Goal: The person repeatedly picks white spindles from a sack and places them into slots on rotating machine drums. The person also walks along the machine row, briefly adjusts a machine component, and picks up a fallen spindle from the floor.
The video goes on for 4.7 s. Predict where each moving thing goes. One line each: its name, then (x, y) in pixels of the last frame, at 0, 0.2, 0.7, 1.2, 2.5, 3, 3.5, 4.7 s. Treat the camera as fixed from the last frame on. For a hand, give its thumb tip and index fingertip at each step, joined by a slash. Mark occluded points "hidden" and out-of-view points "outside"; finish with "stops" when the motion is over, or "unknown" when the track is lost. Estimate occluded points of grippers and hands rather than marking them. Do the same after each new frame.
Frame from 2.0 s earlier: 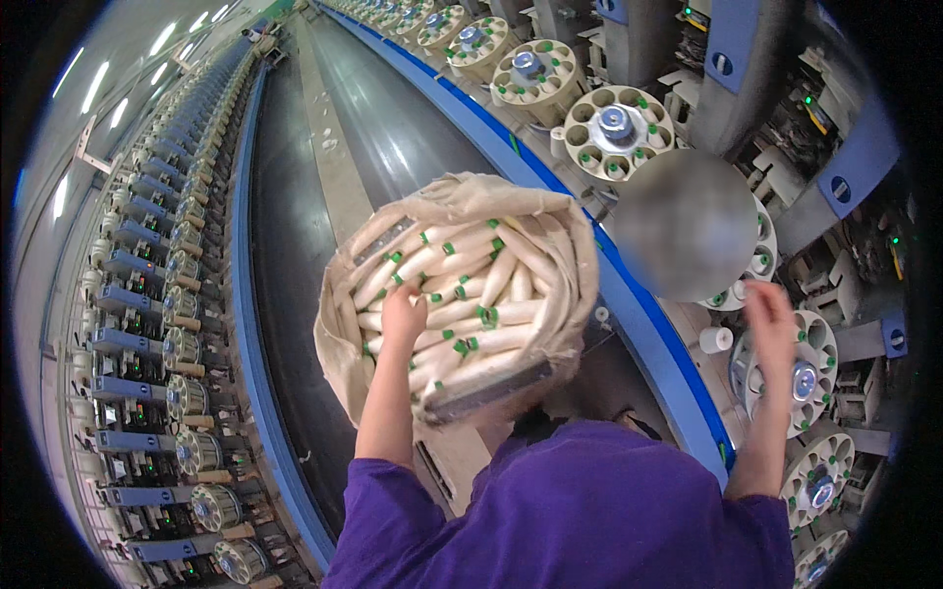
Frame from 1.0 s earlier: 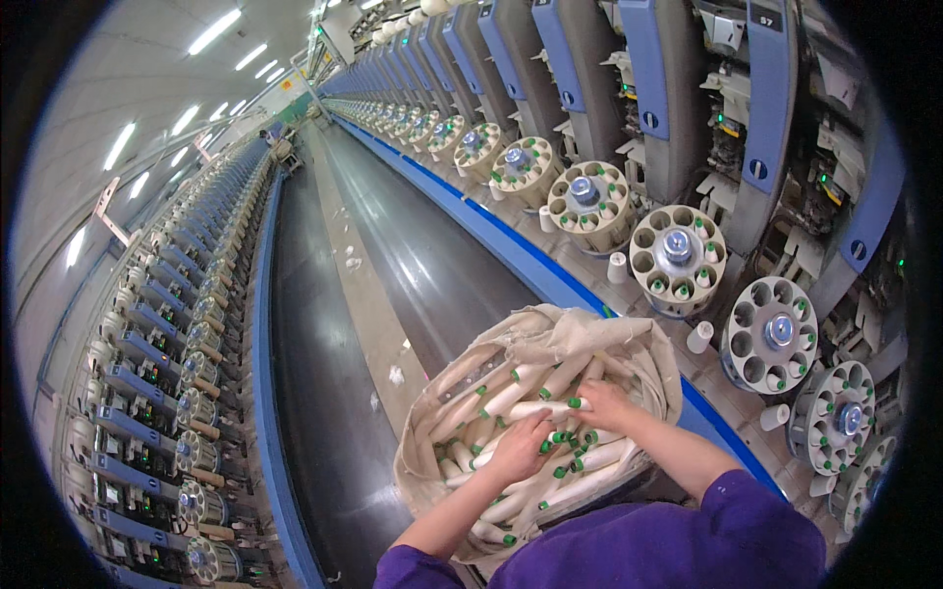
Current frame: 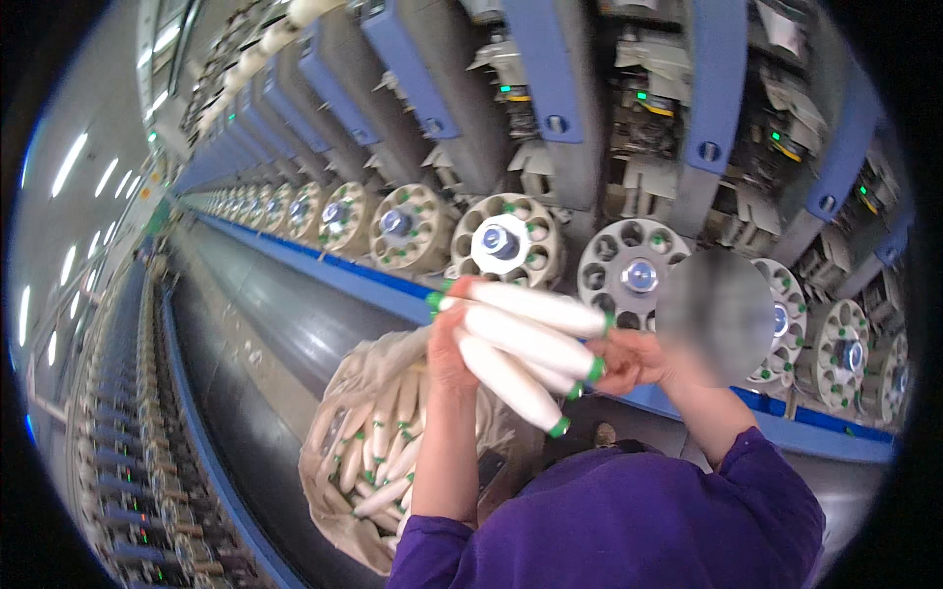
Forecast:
bunch of white spindles: (519, 346) (541, 299) (541, 285) (567, 264) (529, 304) (537, 303) (570, 307) (624, 313)
left hand: (454, 315)/(469, 283) (488, 274)/(488, 243) (503, 254)/(504, 234) (576, 256)/(572, 237) (488, 283)/(475, 255) (490, 292)/(473, 267) (544, 293)/(533, 269) (523, 263)/(520, 252)
right hand: (603, 332)/(593, 371) (731, 276)/(709, 261) (654, 274)/(649, 287) (662, 252)/(654, 273) (577, 314)/(574, 314) (668, 218)/(657, 230) (644, 276)/(642, 290) (630, 290)/(605, 318)

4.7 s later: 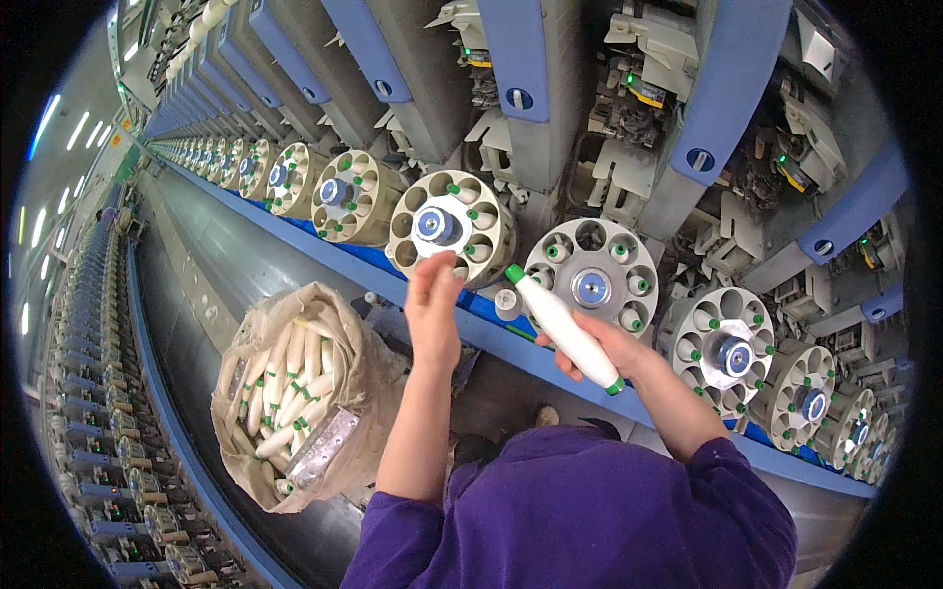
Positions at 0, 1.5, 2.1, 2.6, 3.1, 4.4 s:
bunch of white spindles: (564, 330) (524, 311) (542, 314) hidden hidden hidden
left hand: (446, 268)/(448, 252) (520, 293)/(517, 290) (524, 261)/(532, 272) (331, 362)/(329, 360) (335, 325)/(322, 307) (281, 338)/(285, 324)
right hand: (573, 309)/(540, 334) (561, 345)/(558, 343) (600, 293)/(599, 297) (483, 301)/(479, 291) (328, 413)/(338, 393) (309, 336)/(316, 326)

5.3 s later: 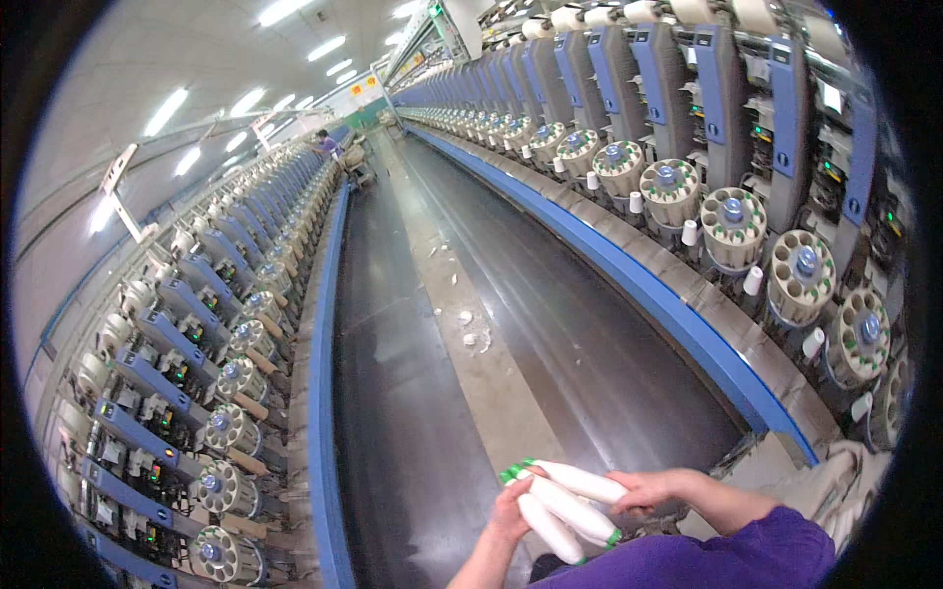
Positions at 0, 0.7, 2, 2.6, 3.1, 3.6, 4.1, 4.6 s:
bunch of white spindles: (564, 505) (495, 222) (505, 140) (528, 135) (527, 165) (481, 228) stops
white spindle with green tips: hidden hidden hidden (525, 144) (513, 165) (513, 165) (497, 236) (472, 212)
left hand: (523, 480)/(539, 472) (471, 209)/(478, 205) (491, 134)/(496, 138) (532, 135)/(533, 134) (535, 159)/(538, 158) (483, 226)/(487, 228) (468, 233)/(476, 239) (474, 234)/(477, 236)
right hand: (609, 513)/(600, 495) (607, 192)/(600, 201) (537, 133)/(534, 136) (573, 116)/(575, 120) (544, 126)/(547, 124) (507, 198)/(508, 201) (503, 253)/(502, 251) (484, 223)/(481, 225)

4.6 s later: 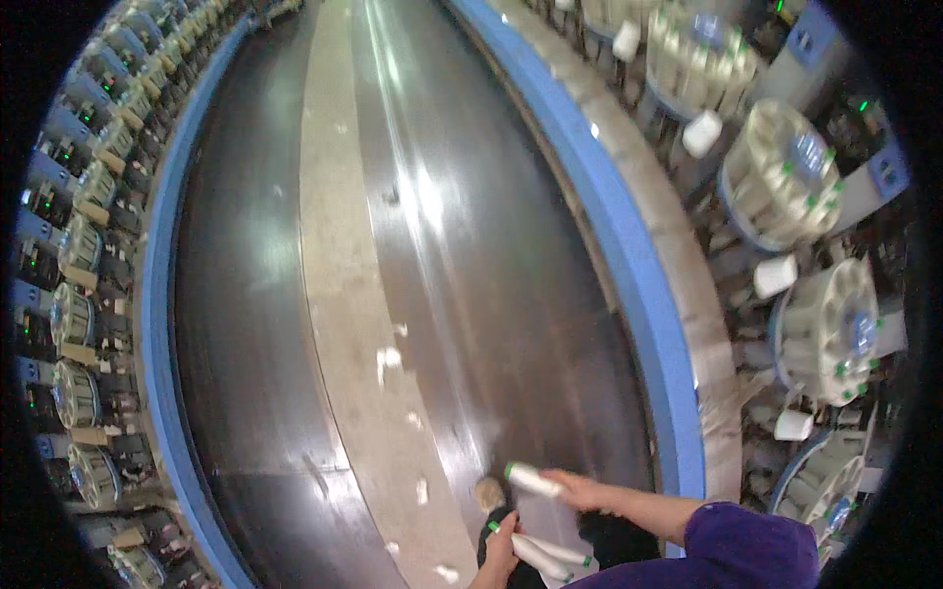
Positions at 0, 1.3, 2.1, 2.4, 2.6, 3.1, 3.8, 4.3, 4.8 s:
bunch of white spindles: (542, 555) outside outside outside outside outside outside stops
white spindle with green tips: (536, 482) outside outside hidden hidden hidden hidden hidden hidden
left hand: (512, 514)/(518, 518) outside outside outside outside outside outside outside outside
right hand: (554, 498)/(538, 475) outside outside outside outside outside outside outside outside

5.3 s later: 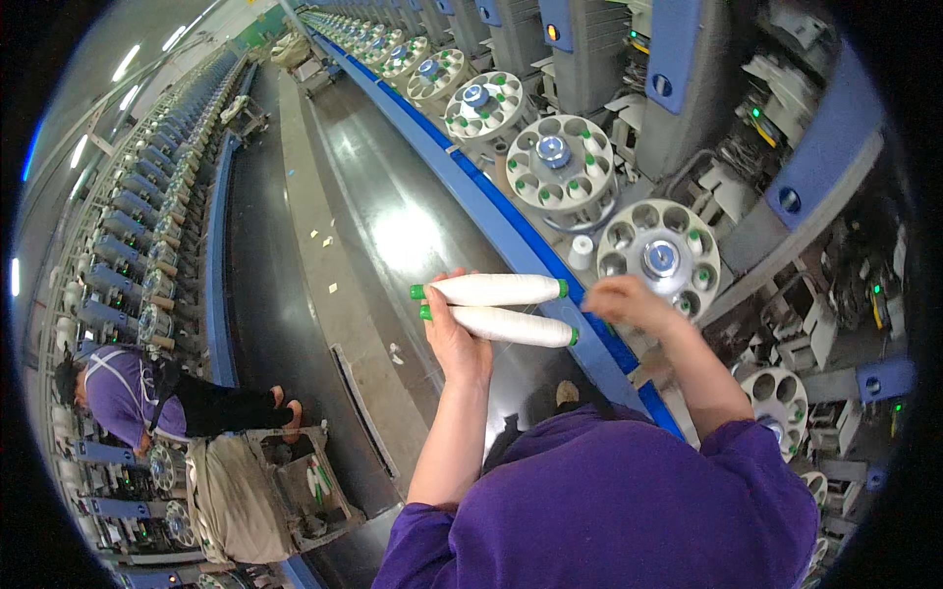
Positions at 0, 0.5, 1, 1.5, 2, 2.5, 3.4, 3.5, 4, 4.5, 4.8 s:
bunch of white spindles: (498, 308) (457, 162) (414, 85) (414, 101) hidden hidden hidden hidden hidden hidden hidden
left hand: (427, 293)/(445, 276) (439, 141)/(446, 139) (408, 72)/(409, 71) (396, 93)/(395, 98) (416, 43)/(419, 41) outside (475, 31)/(474, 37) (479, 39)/(480, 45) outside outside outside
right hand: (590, 298)/(588, 303) (506, 180)/(500, 193) (448, 121)/(451, 133) (423, 74)/(427, 80) (464, 55)/(475, 58) (582, 65)/(580, 79) (576, 62)/(574, 73) stops

